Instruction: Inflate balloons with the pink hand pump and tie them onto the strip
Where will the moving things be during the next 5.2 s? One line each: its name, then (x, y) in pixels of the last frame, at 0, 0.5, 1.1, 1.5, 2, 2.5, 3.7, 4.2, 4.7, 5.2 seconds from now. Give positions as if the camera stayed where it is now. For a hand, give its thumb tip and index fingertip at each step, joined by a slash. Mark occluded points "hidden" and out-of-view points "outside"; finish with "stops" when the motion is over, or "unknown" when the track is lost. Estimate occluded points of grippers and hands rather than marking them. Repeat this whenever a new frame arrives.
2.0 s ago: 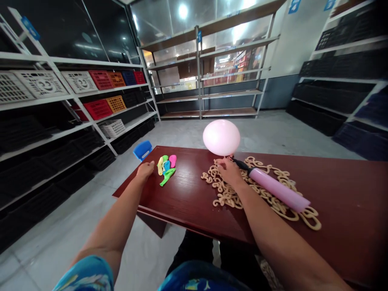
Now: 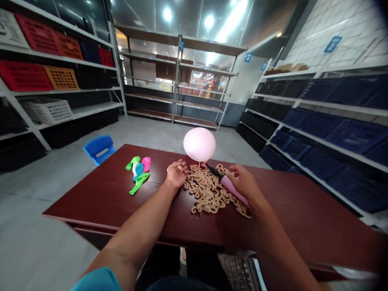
yellow balloon: (169, 168) (172, 167) (171, 168) (172, 166) (166, 165) (168, 166) (157, 167) (143, 146) (154, 152) (149, 143)
pink hand pump: (231, 187) (231, 185) (226, 178) (221, 179) (209, 187) (209, 186) (198, 171) (215, 170) (201, 166) (213, 165)
left hand: (182, 163)/(182, 161) (184, 163)/(184, 160) (184, 162)/(184, 160) (181, 161)/(183, 160) (169, 160)/(172, 157) (180, 160)/(179, 158) (172, 159)/(170, 155) (164, 145)/(164, 145) (170, 153)/(173, 154) (164, 141)/(168, 143)
right hand: (226, 173)/(228, 171) (240, 197)/(243, 188) (233, 187)/(236, 179) (228, 189)/(231, 180) (221, 198)/(220, 186) (220, 198)/(219, 186) (212, 178)/(211, 169) (226, 182)/(224, 172) (212, 173)/(215, 165) (227, 178)/(229, 167)

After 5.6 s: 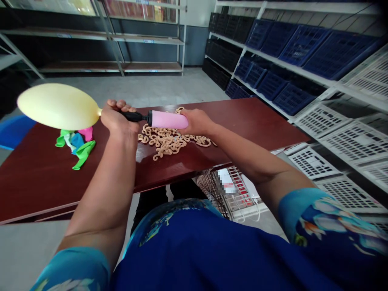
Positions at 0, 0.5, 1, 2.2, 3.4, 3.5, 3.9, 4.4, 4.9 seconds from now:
yellow balloon: (58, 107) (6, 108) (43, 113) (41, 84) outside (0, 78) (60, 82) (41, 100) (52, 90)
pink hand pump: (162, 120) (169, 121) (150, 120) (159, 117) (161, 114) (162, 115) (161, 114) (170, 110) (168, 109)
left hand: (111, 100)/(111, 105) (73, 99)/(73, 104) (100, 107)/(96, 111) (105, 94)/(100, 96) (72, 83)/(66, 85) (81, 87)/(77, 90) (120, 93)/(116, 95) (105, 98)/(100, 100) (117, 96)/(113, 97)
right hand: (181, 131)/(182, 118) (186, 132)/(187, 120) (166, 128)/(167, 118) (172, 125)/(172, 118) (175, 123)/(176, 115) (175, 124)/(175, 116) (173, 123)/(173, 116) (182, 114)/(182, 106) (182, 114)/(181, 105)

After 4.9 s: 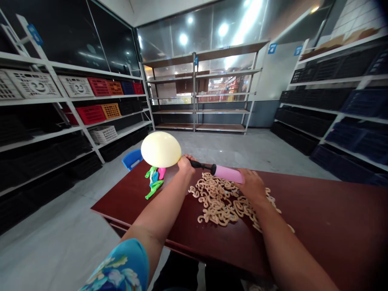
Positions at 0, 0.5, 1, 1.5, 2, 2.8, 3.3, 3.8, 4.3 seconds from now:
yellow balloon: (161, 150) (158, 153) (150, 146) (161, 154) (145, 145) (145, 147) (159, 159) (142, 148) (159, 154)
pink hand pump: (224, 173) (220, 173) (227, 172) (219, 176) (225, 174) (224, 173) (218, 177) (221, 175) (216, 177)
left hand: (189, 156)/(186, 157) (189, 155)/(186, 156) (180, 152)/(177, 152) (192, 159)/(189, 160) (174, 152)/(171, 152) (177, 152)/(174, 152) (192, 161)/(189, 162) (173, 154)/(171, 155) (190, 162)/(187, 163)
right hand: (238, 181)/(238, 171) (232, 182)/(234, 174) (240, 180)/(241, 172) (228, 183)/(230, 174) (237, 181)/(238, 173) (236, 182)/(235, 171) (228, 185)/(227, 174) (234, 183)/(233, 173) (223, 186)/(226, 171)

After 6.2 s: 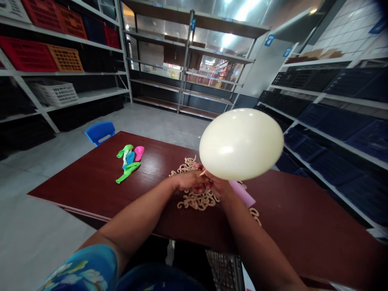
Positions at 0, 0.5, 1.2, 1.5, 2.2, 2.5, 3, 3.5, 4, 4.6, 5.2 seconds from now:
yellow balloon: (241, 145) (254, 148) (164, 119) (169, 130) (183, 127) (181, 127) (198, 132) (199, 135) (211, 138) (191, 136) (225, 137)
small white tie: hidden hidden hidden hidden (210, 147) (200, 149) (191, 159) (193, 160) hidden hidden hidden
left hand: (211, 182)/(208, 186) (211, 169)/(208, 179) (169, 146)/(168, 149) (171, 146)/(170, 150) (177, 147)/(177, 150) (179, 148)/(181, 151) (189, 153)/(191, 159) (192, 156)/(192, 162) (189, 154)/(186, 159) (190, 155)/(185, 157) (194, 156)/(189, 159)
right hand: (205, 168)/(200, 167) (211, 168)/(206, 168) (192, 162)/(189, 163) (185, 165)/(184, 166) (212, 145)/(214, 144) (205, 146)/(205, 145) (194, 160)/(193, 160) (194, 161)/(193, 160) (169, 138)/(169, 128) (194, 157)/(193, 157) (192, 158)/(190, 156)

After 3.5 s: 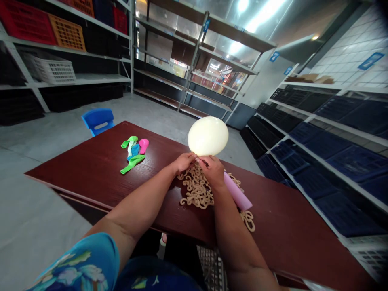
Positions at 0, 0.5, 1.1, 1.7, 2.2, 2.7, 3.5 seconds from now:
yellow balloon: (208, 137) (219, 141) (200, 137) (234, 142) (202, 137) (206, 139) (202, 141)
left hand: (198, 156)/(197, 161) (195, 153)/(192, 158) (197, 154)/(192, 156) (202, 156)/(197, 158) (191, 153)/(192, 161) (196, 156)/(197, 161) (197, 158)/(196, 165)
right hand: (200, 160)/(198, 160) (185, 135)/(184, 125) (201, 157)/(198, 157) (199, 158)/(196, 156) (198, 161)/(196, 162) (199, 161)/(198, 158) (199, 161)/(199, 163)

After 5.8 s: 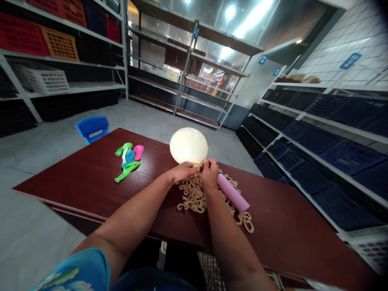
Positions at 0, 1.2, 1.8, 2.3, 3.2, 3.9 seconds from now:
yellow balloon: (189, 146) (191, 136) hidden hidden hidden hidden
pink hand pump: (231, 192) (231, 192) (231, 192) (231, 192) (223, 181) (207, 182)
green balloon: (127, 171) (127, 171) (127, 171) (132, 168) (173, 149) (172, 155)
left hand: (202, 169)/(196, 175) (186, 155)/(183, 153) (126, 152)/(123, 158) (136, 170)/(131, 173) (176, 150)/(176, 147) (179, 154)/(180, 151)

